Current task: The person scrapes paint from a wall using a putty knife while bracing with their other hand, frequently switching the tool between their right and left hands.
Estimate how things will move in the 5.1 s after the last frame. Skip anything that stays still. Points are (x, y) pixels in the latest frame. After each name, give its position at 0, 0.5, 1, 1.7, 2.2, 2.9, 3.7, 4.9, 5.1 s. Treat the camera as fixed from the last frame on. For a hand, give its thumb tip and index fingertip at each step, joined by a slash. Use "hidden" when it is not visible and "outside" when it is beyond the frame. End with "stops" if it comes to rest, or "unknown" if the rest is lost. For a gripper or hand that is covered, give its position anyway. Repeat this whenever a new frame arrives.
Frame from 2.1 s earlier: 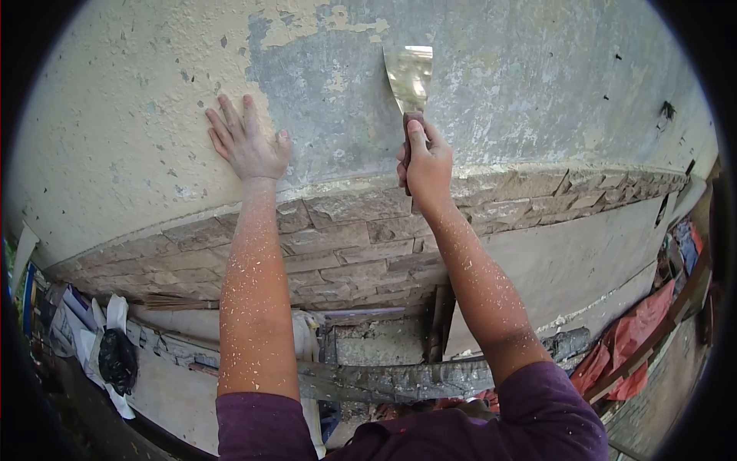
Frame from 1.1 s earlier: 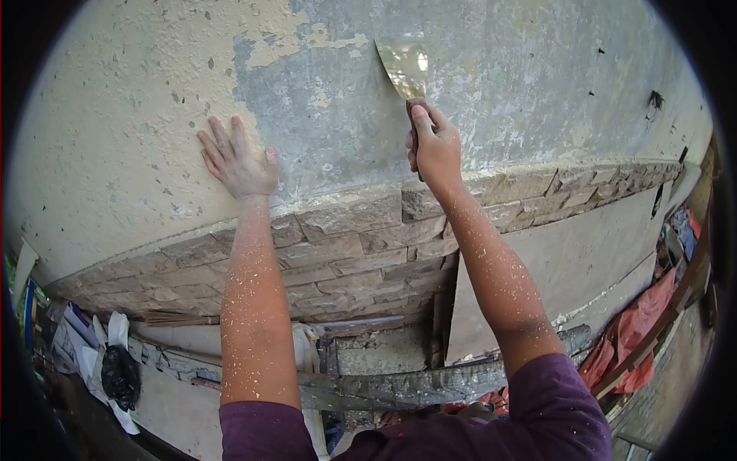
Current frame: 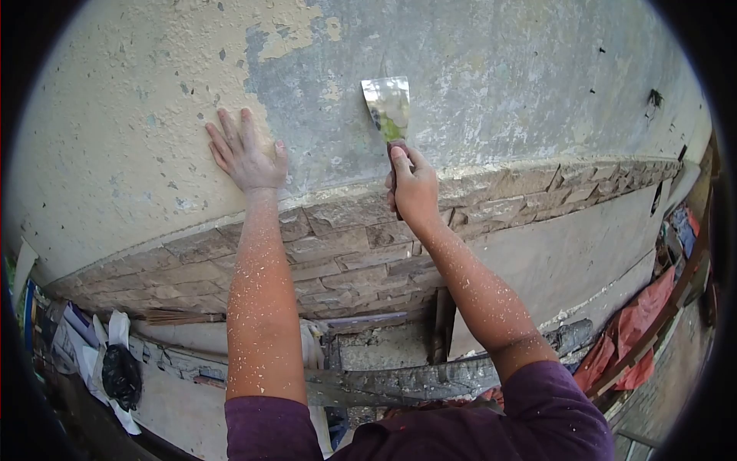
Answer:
metal putty knife with dark red handle: (394, 135) (356, 133) (349, 112) (368, 91) (358, 69) (296, 126) (319, 126) (271, 89) (254, 79)
left hand: (279, 137)/(244, 107) (283, 137)/(243, 106) (281, 137)/(243, 107) (281, 137)/(243, 107) (281, 134)/(246, 111) (294, 142)/(313, 167) (310, 127)/(334, 162) (257, 97)/(289, 130) (247, 96)/(275, 129)
right hand: (395, 146)/(389, 148) (354, 152)/(354, 153) (352, 129)/(349, 134) (368, 111)/(363, 119) (358, 84)/(348, 100) (344, 33)/outside (352, 41)/outside (348, 38)/outside unknown

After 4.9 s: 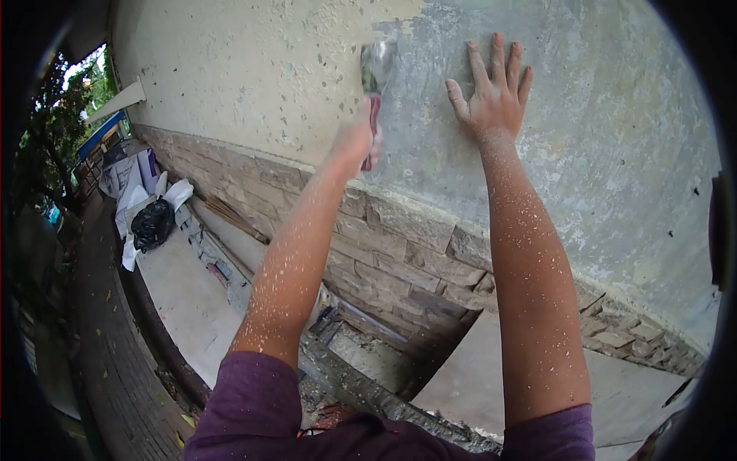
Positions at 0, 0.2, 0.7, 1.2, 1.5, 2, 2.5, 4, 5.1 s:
metal putty knife with dark red handle: (374, 92) (368, 79) (347, 108) (345, 148) (349, 179) (353, 110) (343, 139) (358, 117) (382, 97)
left hand: (361, 93)/(375, 129) (357, 89)/(367, 122) (338, 114)/(344, 149) (336, 152)/(343, 183) (338, 184)/(344, 214) (341, 121)/(353, 153) (331, 137)/(345, 168) (347, 113)/(356, 154) (372, 88)/(375, 131)

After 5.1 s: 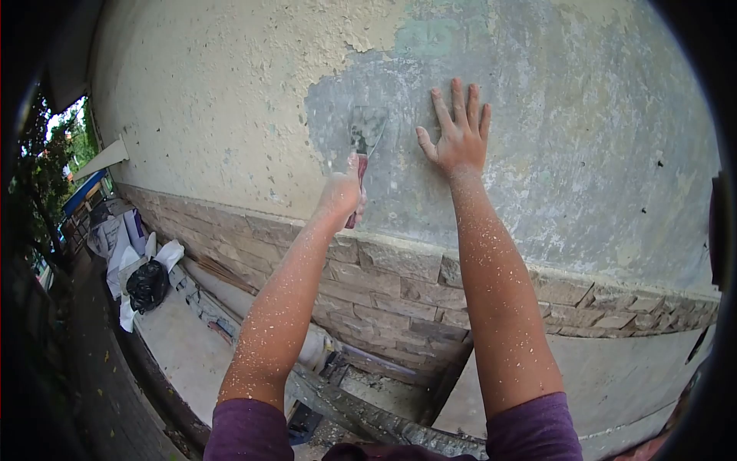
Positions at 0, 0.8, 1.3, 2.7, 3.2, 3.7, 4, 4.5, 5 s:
metal putty knife with dark red handle: (363, 152) (352, 134) (351, 86) (388, 81) (372, 109) (401, 87) (432, 77) (503, 138) (494, 68)
left hand: (353, 145)/(360, 184) (344, 127)/(356, 167) (340, 91)/(350, 124) (374, 77)/(384, 116) (362, 97)/(367, 134) (391, 85)/(403, 126) (424, 73)/(439, 106) (377, 150)/(311, 127) (376, 159)/(311, 132)

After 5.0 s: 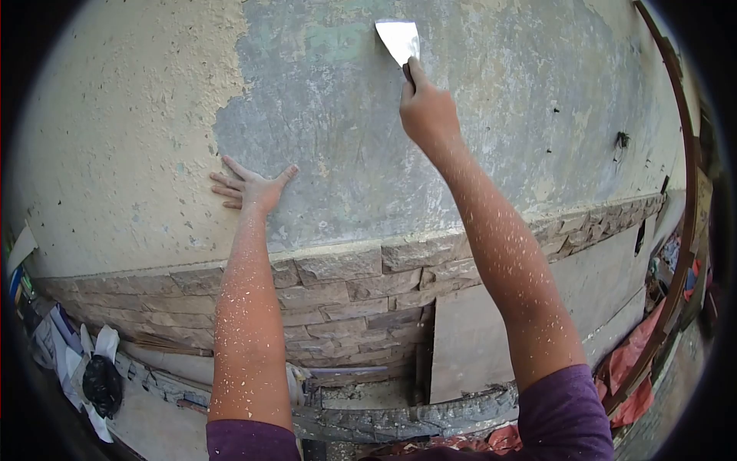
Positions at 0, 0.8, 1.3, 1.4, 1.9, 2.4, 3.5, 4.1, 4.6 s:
metal putty knife with dark red handle: (407, 62) (418, 47) (367, 46) (366, 84) (361, 27) outside (419, 45) outside outside
right hand: (409, 86)/(415, 60) (422, 72)/(424, 47) (370, 77)/(374, 50) (371, 109)/(373, 77) (366, 51)/(370, 30) (368, 7)/outside (422, 63)/(424, 39) (422, 2)/outside (439, 25)/(431, 1)

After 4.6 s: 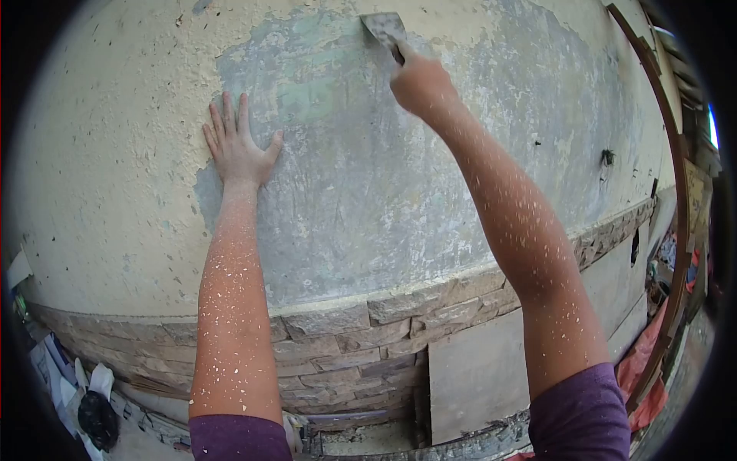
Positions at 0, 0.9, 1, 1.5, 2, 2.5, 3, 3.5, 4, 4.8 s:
metal putty knife with dark red handle: (395, 45) (448, 101) (442, 66) (446, 43) (476, 92) (480, 64) (487, 78) (496, 49) (496, 78) (434, 70)
left hand: (274, 133)/(243, 92) (328, 101)/(306, 55) (352, 88)/(328, 41) (351, 90)/(335, 42) (348, 90)/(335, 41) unknown
right hand: (409, 73)/(400, 47) (451, 118)/(451, 103) (443, 89)/(445, 77) (445, 58)/(447, 49) (478, 96)/(478, 84) (483, 85)/(483, 83) (490, 87)/(488, 71) (496, 65)/(495, 55) (500, 85)/(500, 73) (441, 85)/(442, 66)

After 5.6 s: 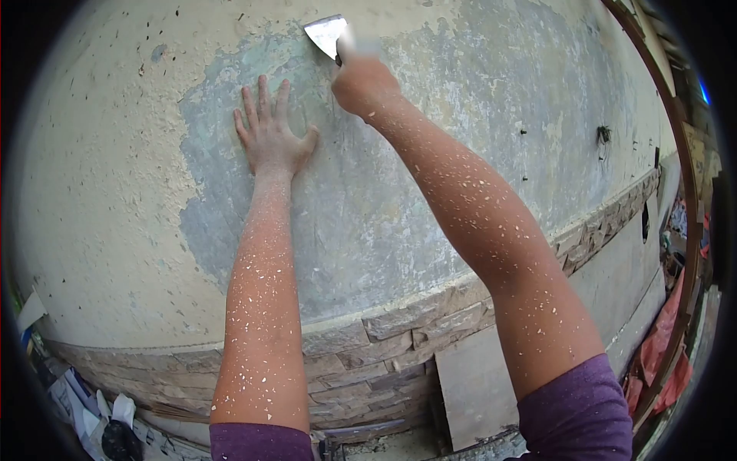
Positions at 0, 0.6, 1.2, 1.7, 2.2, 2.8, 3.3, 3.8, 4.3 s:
metal putty knife with dark red handle: (337, 54) (312, 87) (241, 45) (239, 62) (219, 129) (160, 93) (149, 108) (178, 99) (200, 129)
left hand: (303, 125)/(284, 78) (299, 159)/(274, 114) (282, 197)/(257, 158) (280, 198)/(257, 159) (278, 199)/(255, 169) (272, 190)/(242, 167) (280, 197)/(255, 173) stops
right hand: (337, 70)/(343, 45) (321, 105)/(320, 79) (253, 72)/(252, 51) (250, 90)/(252, 61) (231, 150)/(228, 118) (174, 114)/(178, 92) (167, 130)/(169, 114) (182, 116)/(187, 105) (209, 147)/(207, 118)

